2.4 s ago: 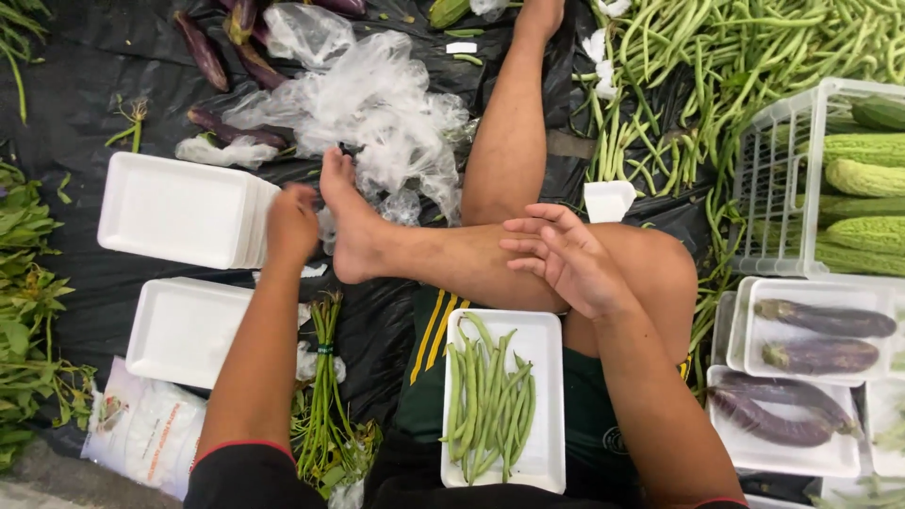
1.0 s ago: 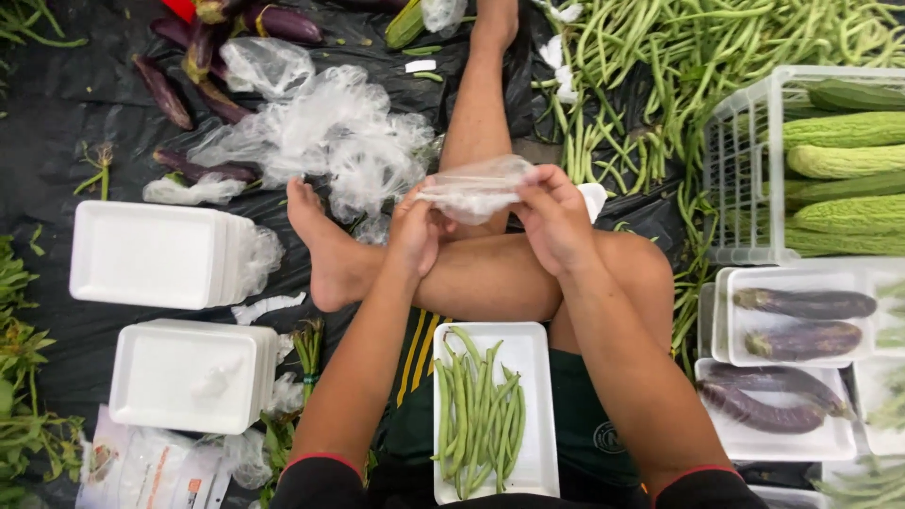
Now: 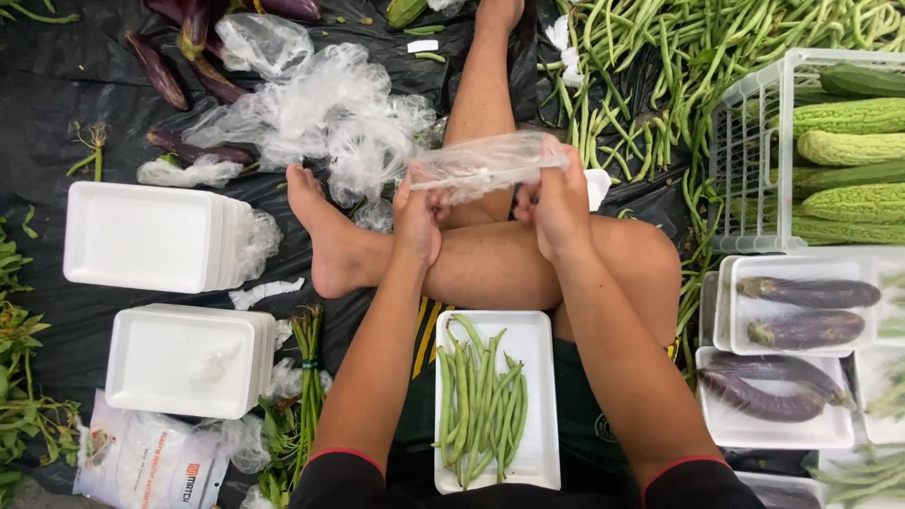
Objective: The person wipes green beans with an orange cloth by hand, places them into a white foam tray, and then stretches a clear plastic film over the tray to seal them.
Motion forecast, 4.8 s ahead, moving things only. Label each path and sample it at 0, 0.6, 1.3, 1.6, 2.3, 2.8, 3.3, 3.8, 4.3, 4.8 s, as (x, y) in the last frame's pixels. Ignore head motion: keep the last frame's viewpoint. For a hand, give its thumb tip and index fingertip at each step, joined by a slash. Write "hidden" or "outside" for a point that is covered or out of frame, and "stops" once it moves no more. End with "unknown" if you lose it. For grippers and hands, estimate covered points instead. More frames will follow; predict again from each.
white foam tray of green beans: (496, 400) (496, 400) (496, 400) (496, 400) (496, 400) (496, 400) (496, 400) (492, 374) (490, 390) (485, 400)
clear plastic film cover: (486, 165) (464, 176) (454, 222) (500, 203) (467, 220) (484, 360) (495, 342) (492, 320) (489, 346) (485, 393)
left hand: (424, 169)/(429, 174) (410, 178)/(412, 169) (370, 182)/(371, 148) (442, 193)/(461, 199) (364, 193)/(366, 176) (419, 325)/(430, 331) (429, 309)/(439, 315) (420, 288)/(429, 290) (423, 315)/(430, 313) (402, 389)/(408, 388)
right hand: (549, 140)/(536, 160) (506, 198)/(516, 150) (495, 194)/(493, 217) (559, 156)/(564, 141) (533, 208)/(520, 191) (561, 339)/(556, 343) (549, 315)/(556, 327) (550, 285)/(546, 295) (552, 318)/(547, 312) (567, 414)/(555, 387)

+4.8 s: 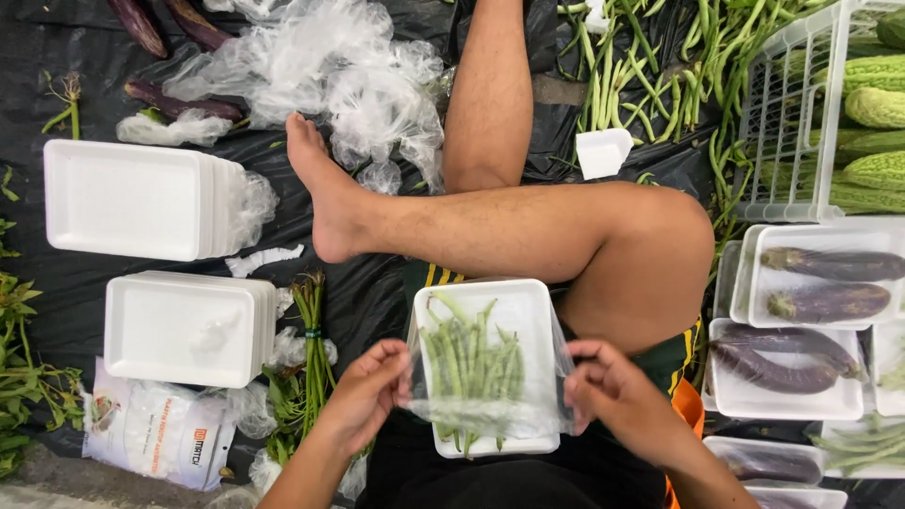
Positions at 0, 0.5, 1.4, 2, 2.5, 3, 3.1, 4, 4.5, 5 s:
white foam tray of green beans: (489, 368) (494, 372) (488, 361) (496, 363) (493, 365) (491, 365) (492, 364) (502, 369) (503, 353) (506, 271)
clear plastic film cover: (489, 361) (497, 371) (488, 326) (487, 314) (484, 310) (489, 331) (490, 335) (501, 363) (503, 351) (502, 259)
left hand: (403, 355)/(409, 354) (398, 347)/(416, 375) (416, 298)/(410, 335) (406, 289)/(400, 305) (413, 274)/(405, 295) (407, 304)/(402, 322) (403, 317)/(403, 332) (442, 407)/(437, 401) (433, 381)/(430, 399) (404, 322)/(408, 292)
right hand: (574, 384)/(561, 354) (584, 363)/(562, 381) (566, 294)/(559, 304) (554, 293)/(545, 281) (547, 306)/(538, 288) (560, 326)/(552, 324) (569, 333)/(562, 332) (566, 405)/(569, 401) (568, 371)/(561, 385) (568, 287)/(557, 304)

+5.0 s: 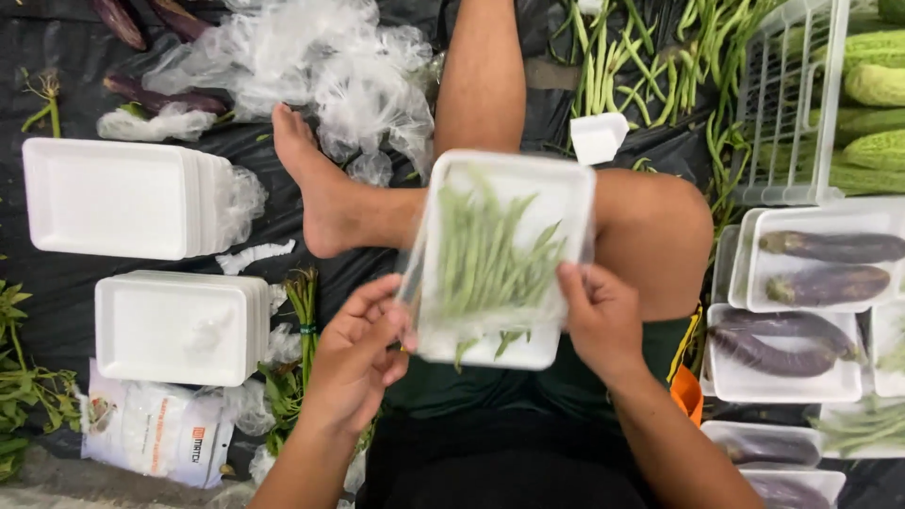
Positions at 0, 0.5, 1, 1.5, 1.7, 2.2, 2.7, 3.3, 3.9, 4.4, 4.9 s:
white foam tray of green beans: (502, 260) (492, 244) (482, 232) (454, 233) (454, 236) (480, 291) (479, 350) (463, 326) (481, 302) (483, 317) (477, 324)
clear plastic film cover: (498, 247) (492, 232) (479, 221) (450, 226) (451, 227) (477, 291) (477, 350) (473, 329) (484, 292) (488, 310) (484, 318)
left hand: (397, 316)/(401, 284) (400, 319)/(393, 298) (399, 269)/(385, 277) (368, 260)/(344, 278) (368, 263)/(345, 281) (392, 287)/(354, 295) (404, 316)/(369, 310) (386, 305)/(353, 300) (409, 292)/(377, 292) (419, 302)/(397, 296) (412, 299)/(406, 296)
right hand: (566, 275)/(555, 292) (561, 252)/(545, 261) (543, 246)/(525, 271) (525, 303)/(519, 309) (521, 308)/(516, 315) (564, 296)/(534, 277) (557, 331)/(536, 336) (570, 324)/(548, 299) (578, 281)/(571, 273) (557, 300)/(550, 270) (537, 296)/(539, 280)

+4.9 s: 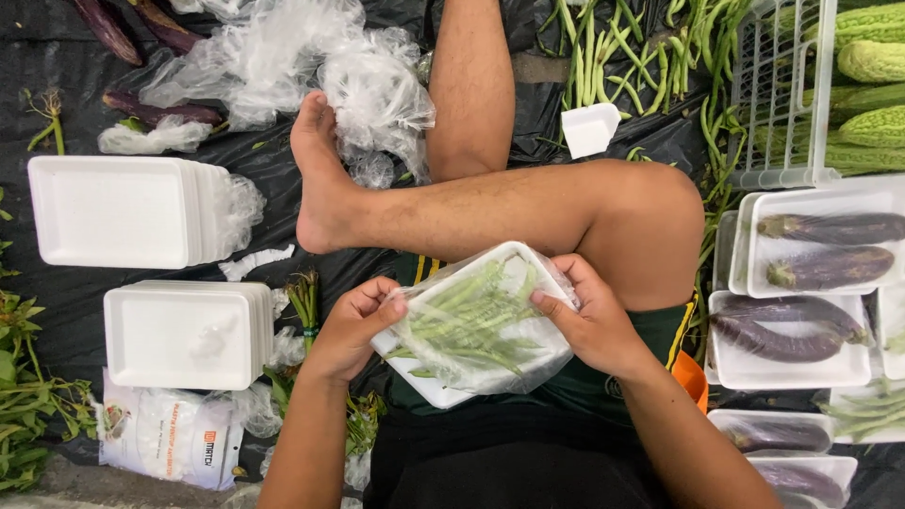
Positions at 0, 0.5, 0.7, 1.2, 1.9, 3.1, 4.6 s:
white foam tray of green beans: (474, 325) (471, 318) (470, 314) (476, 297) (474, 296) (484, 283) (442, 286)
clear plastic film cover: (481, 320) (470, 315) (469, 312) (484, 306) (466, 297) (478, 283) (442, 287)
left hand: (409, 303)/(404, 300) (385, 293)/(367, 306) (382, 295)/(369, 295) (395, 346)/(379, 354) (330, 305)/(333, 299) (329, 293)/(360, 282) (386, 291)/(382, 293)
right hand: (531, 296)/(533, 281) (544, 291)/(531, 283) (546, 288)/(533, 276) (567, 286)/(554, 277) (569, 290)/(556, 279) (575, 268)/(566, 256) (519, 298)/(514, 278)

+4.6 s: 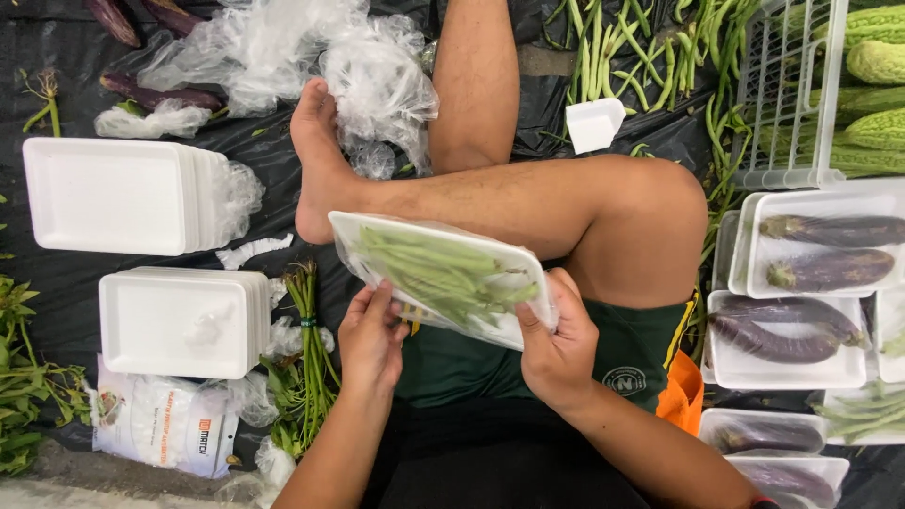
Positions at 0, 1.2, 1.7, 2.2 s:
white foam tray of green beans: (443, 279) (476, 259) (489, 243) (501, 246)
clear plastic film cover: (443, 280) (476, 260) (486, 244) (498, 249)
left hand: (386, 283)/(382, 285) (380, 282)/(389, 294) (339, 291)/(364, 299) (346, 297)/(369, 286)
right hand: (521, 293)/(516, 272) (568, 270)/(575, 249) (589, 244)/(591, 221) (609, 257)/(611, 222)

